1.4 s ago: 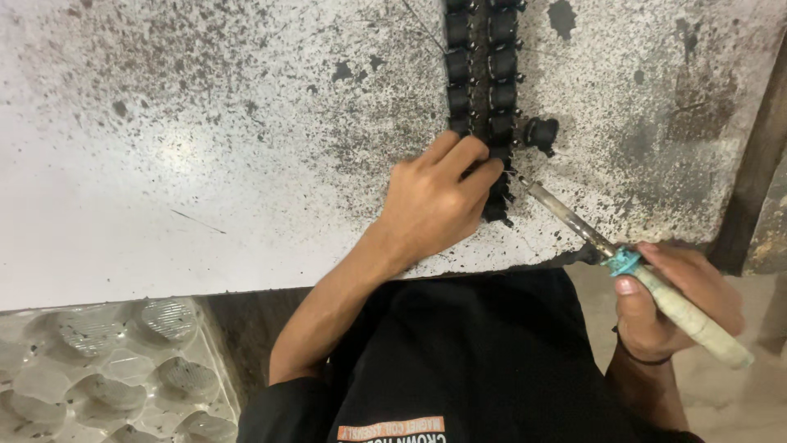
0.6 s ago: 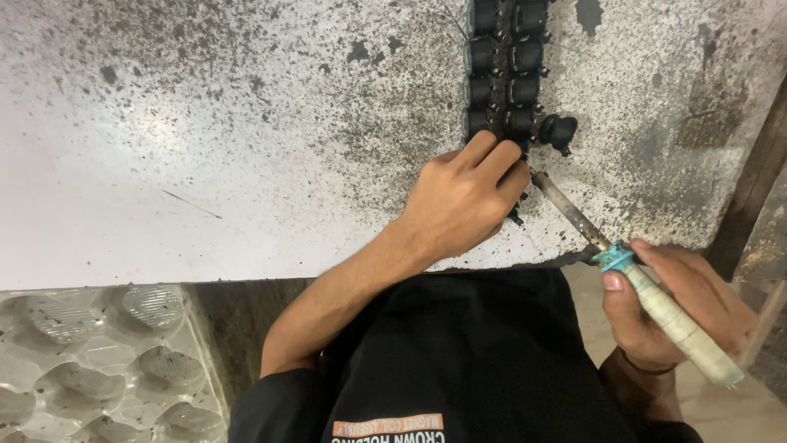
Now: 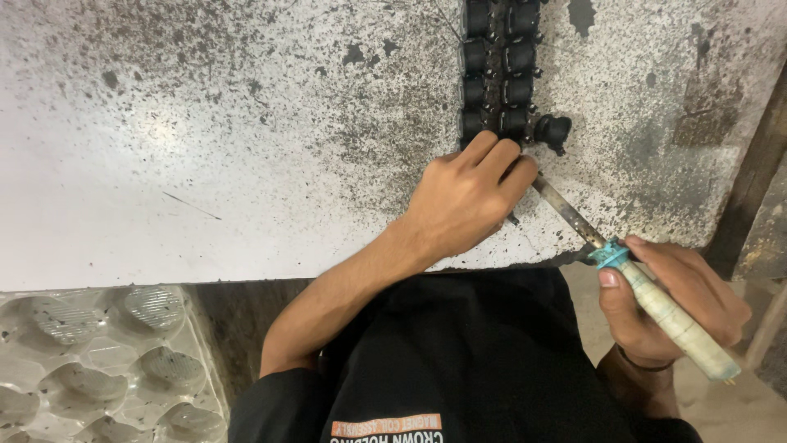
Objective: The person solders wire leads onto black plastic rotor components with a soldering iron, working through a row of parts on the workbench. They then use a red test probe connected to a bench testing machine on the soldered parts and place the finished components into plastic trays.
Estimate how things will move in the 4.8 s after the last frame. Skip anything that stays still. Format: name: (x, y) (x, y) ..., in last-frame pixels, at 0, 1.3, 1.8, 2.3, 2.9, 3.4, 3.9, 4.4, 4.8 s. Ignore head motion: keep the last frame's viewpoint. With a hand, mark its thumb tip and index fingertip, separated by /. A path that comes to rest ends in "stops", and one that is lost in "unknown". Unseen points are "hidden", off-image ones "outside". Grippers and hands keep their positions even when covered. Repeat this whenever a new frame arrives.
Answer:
soldering iron with cream handle and teal collar: (610, 255) (605, 288) (599, 289) (613, 312) (603, 311) (603, 310) (603, 309) (659, 282) (663, 248)
left hand: (513, 174)/(523, 164) (496, 214)/(504, 198) (509, 208)/(527, 186) (470, 237)/(503, 207) (487, 249)/(503, 228) (491, 245)/(505, 227) (498, 247)/(520, 223) (547, 149)/(590, 127) (533, 147)/(562, 128)
right hand: (608, 260)/(636, 241) (604, 296)/(628, 274) (600, 295)/(623, 278) (620, 319)/(642, 299) (607, 319)/(626, 299) (608, 319)/(626, 297) (612, 321)/(632, 300) (674, 296)/(694, 278) (671, 259)/(695, 243)

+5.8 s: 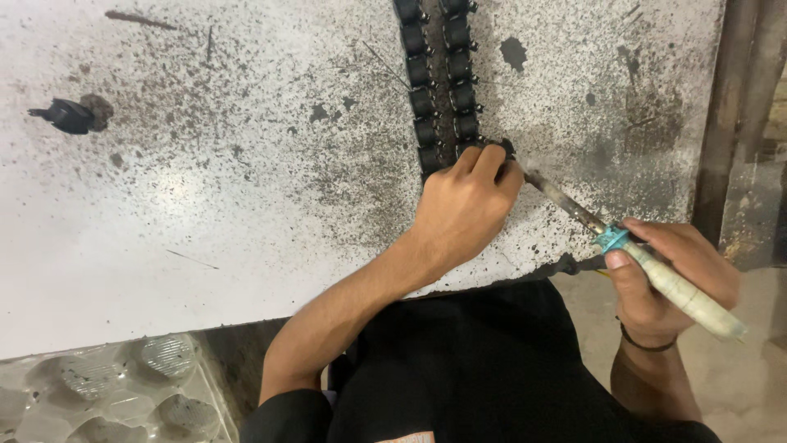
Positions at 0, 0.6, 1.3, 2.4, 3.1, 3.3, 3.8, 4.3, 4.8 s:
soldering iron with cream handle and teal collar: (612, 239) (612, 236) (655, 242) (600, 240) (558, 184) (600, 207) (632, 275) (623, 267) (617, 276)
black plastic coil component: (69, 117) (69, 117) (69, 117) (550, 247) (514, 187) (518, 196) (511, 190) hidden hidden
left hand: (497, 188)/(502, 177) (500, 181)/(513, 166) (138, 156)/(61, 142) (527, 262)/(556, 236) (510, 182)/(514, 171) (515, 189)/(521, 166) (491, 225)/(513, 200) (494, 221)/(509, 200) (506, 221)/(513, 206)
right hand: (612, 246)/(635, 230) (615, 244)/(637, 228) (666, 263)/(682, 237) (554, 268)/(585, 257) (527, 209)/(543, 201) (566, 254)/(591, 209) (648, 292)/(643, 258) (633, 271)/(633, 251) (622, 282)/(634, 253)

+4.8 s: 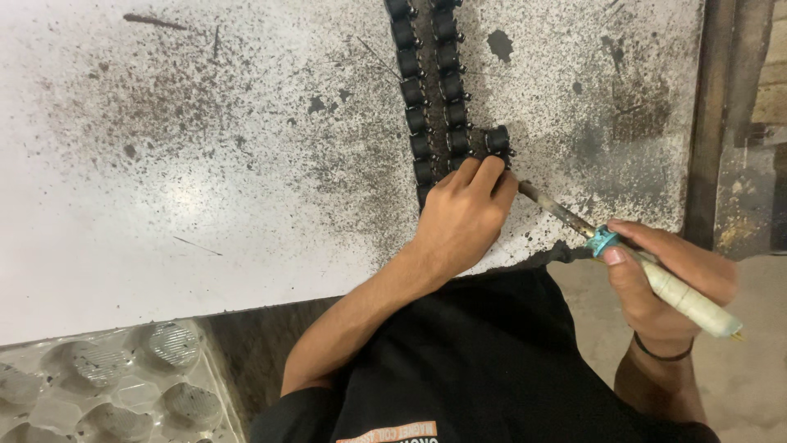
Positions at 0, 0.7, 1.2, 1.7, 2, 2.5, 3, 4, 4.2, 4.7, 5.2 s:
soldering iron with cream handle and teal collar: (603, 241) (645, 240) (607, 229) (604, 227) (606, 222) (608, 224) (610, 222) (752, 257) outside (784, 196) (784, 196)
left hand: (496, 195)/(502, 180) (487, 205)/(504, 184) (504, 186)/(523, 162) (508, 178)/(523, 163) (503, 181)/(520, 162) (501, 176)/(518, 162) (500, 178)/(516, 163) (450, 216)/(468, 202) (361, 222)/(377, 210) (378, 274)/(390, 259) (218, 300)/(218, 293)
right hand: (606, 245)/(619, 219) (668, 244)/(655, 218) (619, 239)/(617, 217) (613, 237)/(612, 216) (619, 231)/(616, 210) (622, 231)/(619, 210) (625, 230)/(619, 210) (779, 268)/(763, 247) outside (556, 271)/(542, 250) (202, 141)/(218, 145)

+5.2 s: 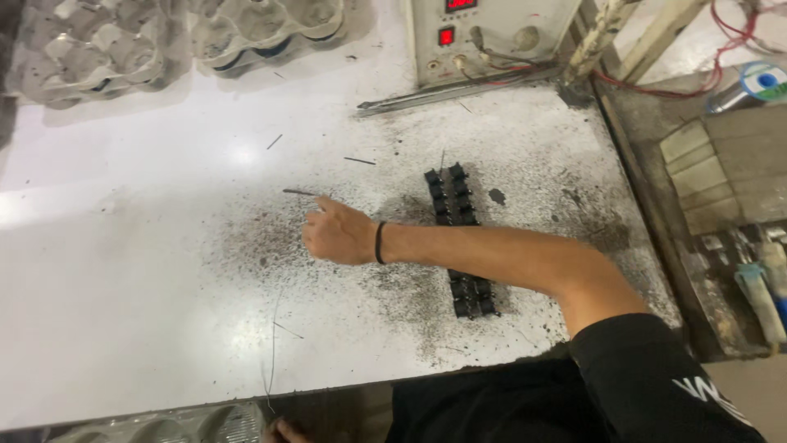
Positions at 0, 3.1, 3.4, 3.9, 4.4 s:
thin solder wire: (273, 351) hidden hidden hidden (298, 289)
left hand: (283, 398)/(283, 394) outside outside (598, 399)/(576, 389) (628, 410)/(633, 403)

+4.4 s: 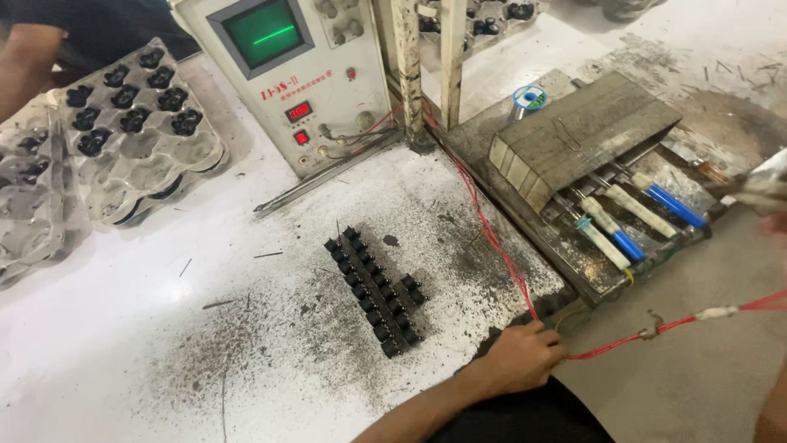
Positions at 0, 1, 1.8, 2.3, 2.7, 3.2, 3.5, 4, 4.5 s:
test probe with red leads: (756, 191) (490, 261) (479, 259) (468, 263) (454, 264) (454, 248) (443, 249) (461, 301) (450, 299)
left hand: (556, 365)/(557, 357) (533, 366)/(538, 354) (541, 365)/(543, 358) (543, 365)/(545, 360) (540, 366)/(540, 358) (542, 366)/(547, 357) (547, 356)/(559, 343) (551, 363)/(555, 356) (546, 358)/(551, 345)
right hand: (718, 216)/(722, 198) (486, 254)/(476, 251) (465, 261)/(460, 255) (448, 273)/(447, 268) (440, 272)/(438, 268) (438, 260)/(437, 256) (430, 258)/(428, 254) (437, 307)/(432, 298) (427, 311)/(424, 303)

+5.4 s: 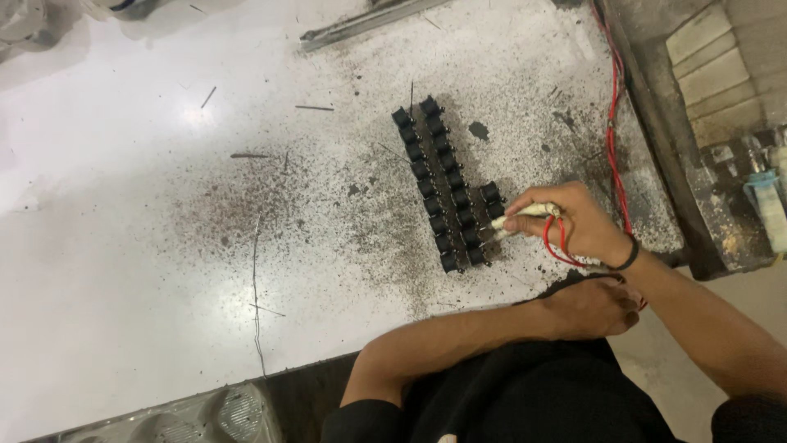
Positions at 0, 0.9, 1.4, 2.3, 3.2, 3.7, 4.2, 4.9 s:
test probe with red leads: (525, 213) (529, 183) (519, 187) (514, 168) (512, 126) (501, 127) (495, 110) (488, 92)
left hand: (613, 323)/(623, 315) (617, 323)/(622, 315) (615, 321)/(624, 312) (627, 317)/(674, 311) (628, 317)/(674, 302) (626, 314)/(676, 299) (628, 312)/(677, 296) (626, 314)/(680, 292)
right hand: (511, 227)/(511, 212) (511, 199)/(508, 186) (504, 201)/(502, 191) (498, 182)/(497, 172) (495, 146)/(492, 133) (486, 142)/(483, 132) (474, 124)/(475, 115) (465, 103)/(464, 94)

